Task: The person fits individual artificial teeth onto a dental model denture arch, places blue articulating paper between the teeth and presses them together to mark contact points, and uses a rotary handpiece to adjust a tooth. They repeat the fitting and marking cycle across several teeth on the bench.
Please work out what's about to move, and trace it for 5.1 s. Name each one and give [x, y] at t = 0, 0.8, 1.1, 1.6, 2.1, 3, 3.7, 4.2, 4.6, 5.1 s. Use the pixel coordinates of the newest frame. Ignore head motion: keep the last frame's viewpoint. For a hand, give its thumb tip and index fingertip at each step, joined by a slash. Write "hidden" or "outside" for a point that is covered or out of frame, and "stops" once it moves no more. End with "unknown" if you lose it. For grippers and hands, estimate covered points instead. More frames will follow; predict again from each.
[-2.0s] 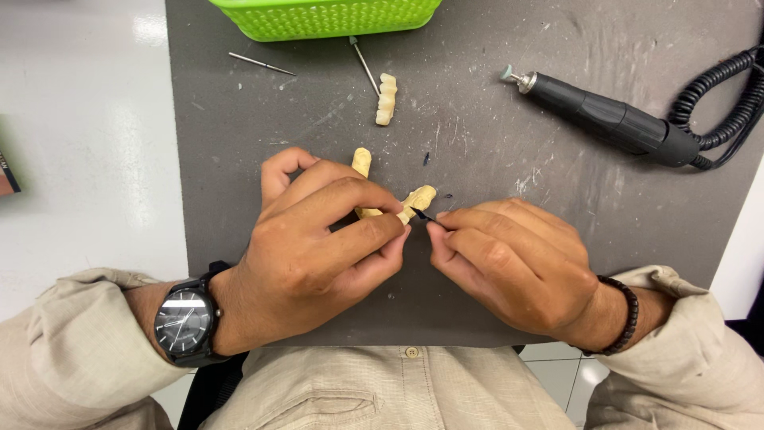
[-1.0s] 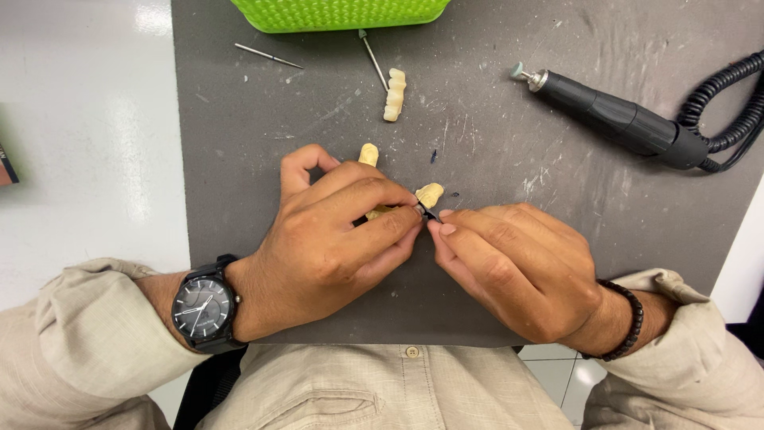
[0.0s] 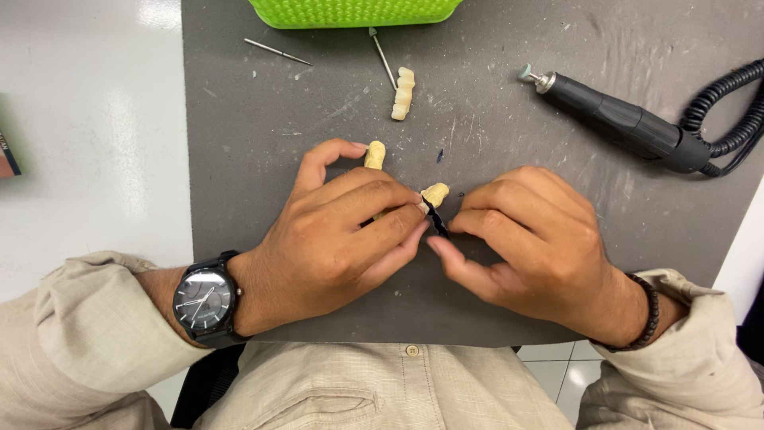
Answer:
left hand: [418, 238]/[422, 218] [414, 233]/[402, 228] [418, 243]/[413, 229] [416, 238]/[410, 223] [417, 242]/[411, 228] [418, 233]/[419, 220] [417, 232]/[418, 221] [411, 230]/[409, 220] [413, 234]/[414, 222] [412, 233]/[395, 234]
right hand: [442, 236]/[461, 223] [440, 230]/[483, 233] [439, 227]/[459, 225] [450, 231]/[469, 211] [444, 234]/[484, 245] [439, 232]/[481, 246] [437, 232]/[481, 249] [432, 243]/[469, 244] [432, 236]/[467, 252] [426, 241]/[468, 258]

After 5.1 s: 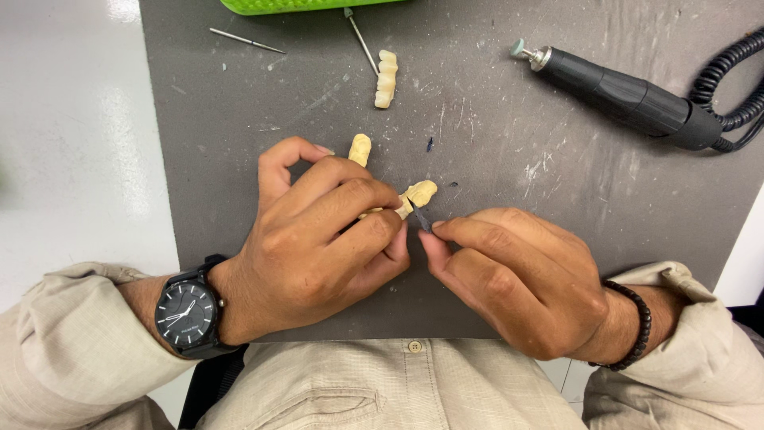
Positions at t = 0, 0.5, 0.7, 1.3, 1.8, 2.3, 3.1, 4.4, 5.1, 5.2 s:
yellow dental arch model: [375, 211] [376, 214] [375, 214] [374, 214] [409, 193] [376, 143] [371, 210] [369, 219] stops
single artificial tooth: [403, 210] hidden hidden hidden [406, 207] hidden hidden [393, 217] [394, 216] [387, 215]
left hand: [405, 230]/[386, 233] [406, 233]/[402, 222] [407, 229]/[403, 220] [403, 236]/[401, 222] [403, 236]/[401, 221] [395, 240]/[398, 222] [389, 224]/[398, 216] [385, 240]/[386, 152] [380, 236]/[383, 141] [383, 234]/[384, 147]
right hand: [419, 239]/[463, 257] [419, 238]/[461, 249] [419, 235]/[460, 249] [419, 236]/[447, 236] [447, 212]/[437, 181] [430, 215]/[429, 193] [449, 198]/[437, 190] [409, 222]/[398, 209] stops

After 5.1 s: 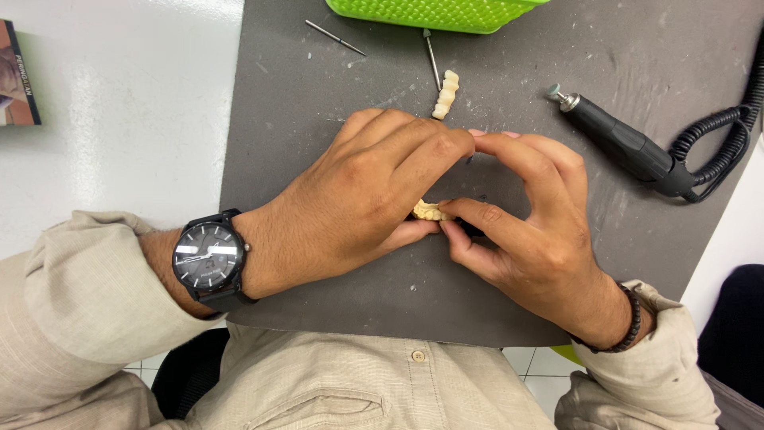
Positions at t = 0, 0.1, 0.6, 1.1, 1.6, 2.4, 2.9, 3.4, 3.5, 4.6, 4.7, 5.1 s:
yellow dental arch model: [426, 210] [427, 210] [464, 204] [450, 154] [448, 149] [458, 199] [445, 190] [441, 199] [442, 199] [477, 191] [476, 193] [462, 188]
blue articulating paper: hidden hidden [476, 223] [472, 222] [466, 220] [478, 200] [490, 186] [482, 198] [483, 198] [489, 188] [492, 185] [504, 167]
single artificial tooth: [443, 214] [439, 212] hidden hidden hidden hidden [485, 193] hidden hidden [483, 184] [484, 185] [493, 180]
left hand: [431, 229]/[471, 144] [436, 227]/[469, 149] [446, 234]/[461, 220] [459, 228]/[465, 214] [449, 224]/[456, 217] [452, 215]/[468, 195] [472, 202]/[479, 186] [469, 203]/[480, 194] [463, 206]/[470, 198] [469, 196]/[485, 184] [461, 202]/[479, 189] [471, 198]/[493, 172]
right hand: [453, 222]/[455, 206] [452, 221]/[454, 204] [501, 237]/[500, 208] [480, 219]/[488, 201] [477, 219]/[485, 201] [477, 201]/[494, 176] [495, 202]/[510, 172] [489, 200]/[500, 175] [490, 199]/[502, 174] [498, 190]/[510, 168] [503, 189]/[515, 164] [510, 190]/[523, 163]

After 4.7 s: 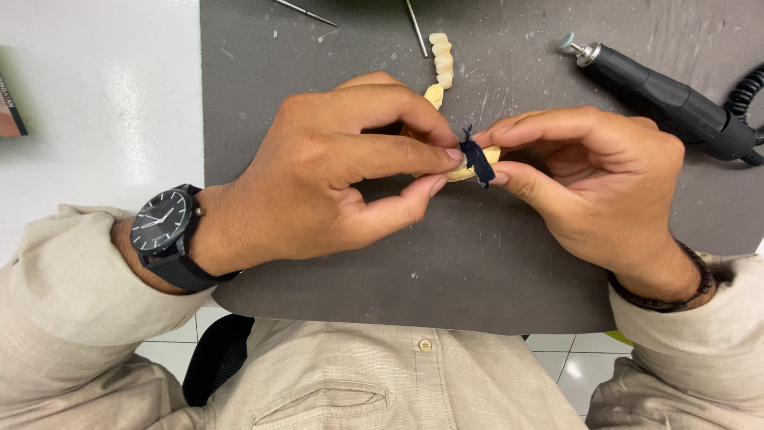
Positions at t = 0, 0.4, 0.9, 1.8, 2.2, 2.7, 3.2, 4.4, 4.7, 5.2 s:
yellow dental arch model: [457, 171] [438, 166] [414, 170] [447, 179] [431, 178] [420, 165] [431, 105] [437, 94] [456, 171] [426, 169]
blue articulating paper: [476, 160] [489, 138] [471, 169] [483, 154] [480, 159] [458, 188] [457, 196] [472, 170] [487, 164] [463, 165]
left hand: [436, 184]/[453, 167] [441, 179]/[464, 146] [441, 176]/[446, 166] [443, 203]/[460, 164] [449, 197]/[457, 163] [427, 190]/[442, 174] [433, 184]/[469, 149] [432, 172]/[444, 164] [441, 179]/[461, 158] [455, 187]/[451, 166]
right hand: [494, 164]/[508, 132] [503, 164]/[519, 129] [488, 178]/[503, 144] [504, 166]/[517, 133] [500, 169]/[514, 136] [462, 176]/[470, 151] [461, 184]/[469, 158] [498, 158]/[518, 137] [512, 155]/[541, 135] [500, 165]/[530, 143]

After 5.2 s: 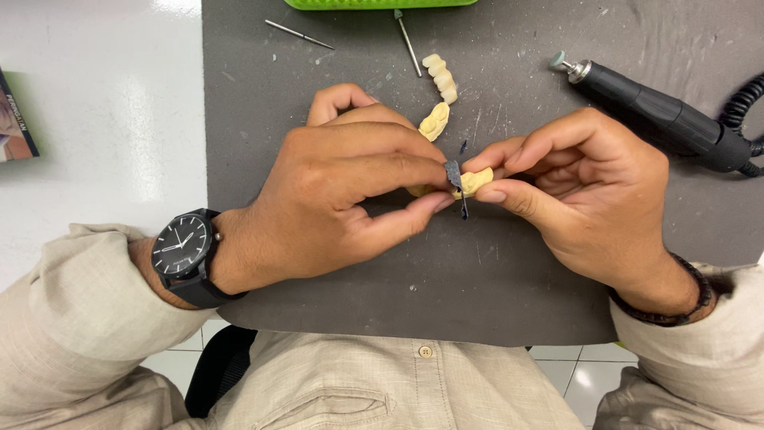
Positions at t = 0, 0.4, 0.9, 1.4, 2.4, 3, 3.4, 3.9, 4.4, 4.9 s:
yellow dental arch model: [420, 188] [428, 118] [423, 111] [415, 122] [407, 171] [418, 187] [417, 188] [417, 187] [418, 191] [420, 194]
blue articulating paper: [457, 183] [453, 184] [455, 198] [465, 194] [469, 229] stops
single artificial tooth: hidden hidden hidden hidden hidden [447, 209] [449, 209] [448, 208] [471, 201] [498, 193]
left hand: [448, 206]/[443, 186] [430, 210]/[428, 195] [439, 211]/[441, 189] [438, 208]/[456, 182] [420, 209]/[413, 191] [421, 234]/[434, 203] [425, 229]/[431, 204] [422, 232]/[429, 204] [424, 227]/[431, 201] [434, 238]/[440, 210]
right hand: [494, 182]/[523, 161] [489, 175]/[511, 165] [452, 214]/[470, 189] [456, 192]/[469, 188] [456, 213]/[479, 201] [451, 213]/[452, 196] [455, 210]/[455, 198] [454, 218]/[454, 193] [457, 206]/[461, 202] [496, 189]/[503, 169]

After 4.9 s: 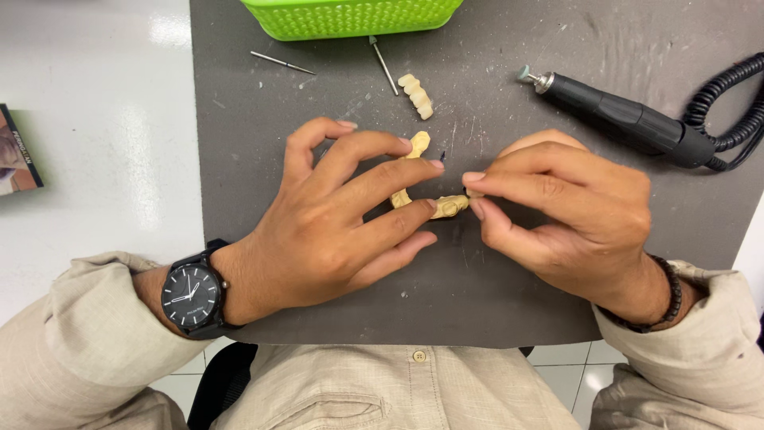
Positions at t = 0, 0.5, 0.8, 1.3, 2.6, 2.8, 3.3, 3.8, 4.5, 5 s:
yellow dental arch model: [403, 199] [406, 165] stops
single artificial tooth: [474, 193] [451, 238] [443, 230] [436, 230] [421, 216] [439, 238] [452, 267] [448, 276] [451, 310] [449, 315]
black rotary handpiece: [625, 118] [625, 118] [625, 118] [625, 118] [615, 95] [579, 231] [533, 297] [525, 300] [564, 250] [557, 248]
left hand: [417, 240]/[420, 211] [435, 257]/[442, 229] [434, 252]/[440, 219] [430, 245]/[432, 214] [408, 233]/[426, 202] [425, 261]/[449, 222] [438, 280]/[462, 249] [438, 297]/[453, 264] [437, 329]/[459, 301] [433, 336]/[458, 308]
right hand: [473, 190]/[475, 170] [456, 258]/[502, 259] [455, 240]/[466, 243] [461, 245]/[480, 244] [593, 117]/[620, 83] [511, 190]/[545, 184] [459, 269]/[476, 256] [455, 277]/[477, 262] [434, 336]/[533, 291] [419, 342]/[537, 295]

